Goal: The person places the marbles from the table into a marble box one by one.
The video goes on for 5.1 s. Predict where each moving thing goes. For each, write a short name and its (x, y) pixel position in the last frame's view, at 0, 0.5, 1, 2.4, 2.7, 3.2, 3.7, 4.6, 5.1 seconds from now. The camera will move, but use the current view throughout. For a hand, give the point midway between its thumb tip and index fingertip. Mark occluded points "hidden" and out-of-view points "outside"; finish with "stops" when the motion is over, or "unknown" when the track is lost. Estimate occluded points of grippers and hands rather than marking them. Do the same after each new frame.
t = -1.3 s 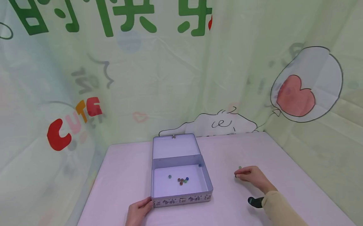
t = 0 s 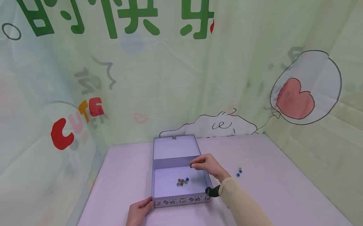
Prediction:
clear green glass marble: (191, 166) (189, 182) stops
blue glass marble: (238, 175) (238, 175) (238, 175) (238, 175) (237, 174) (239, 173) (226, 163) (195, 166) (197, 169)
right hand: (199, 164) (200, 164) (205, 162) (245, 172) (244, 175) (247, 172) (233, 161) (203, 164) (204, 165)

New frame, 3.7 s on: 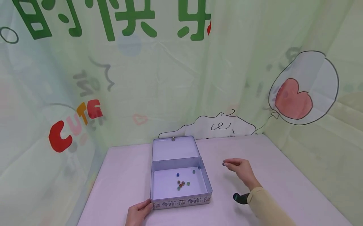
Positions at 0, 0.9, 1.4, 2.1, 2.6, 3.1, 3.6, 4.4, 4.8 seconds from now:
blue glass marble: (224, 164) (192, 167) (193, 170) (191, 181) stops
right hand: (232, 162) (201, 165) (203, 166) (209, 164) (242, 160) (247, 165) (245, 168) (245, 166) (241, 165)

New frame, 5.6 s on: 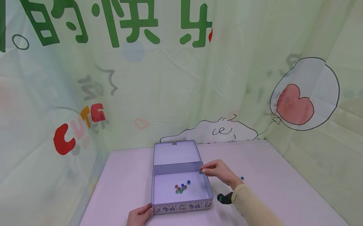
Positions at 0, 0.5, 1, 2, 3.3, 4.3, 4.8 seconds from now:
green glass marble: (201, 169) (199, 171) (186, 193) stops
blue glass marble: (242, 178) (242, 178) (242, 178) (242, 178) (241, 176) (202, 170) (196, 173)
right hand: (209, 169) (207, 169) (207, 171) (251, 172) (249, 176) (211, 170) (204, 172)

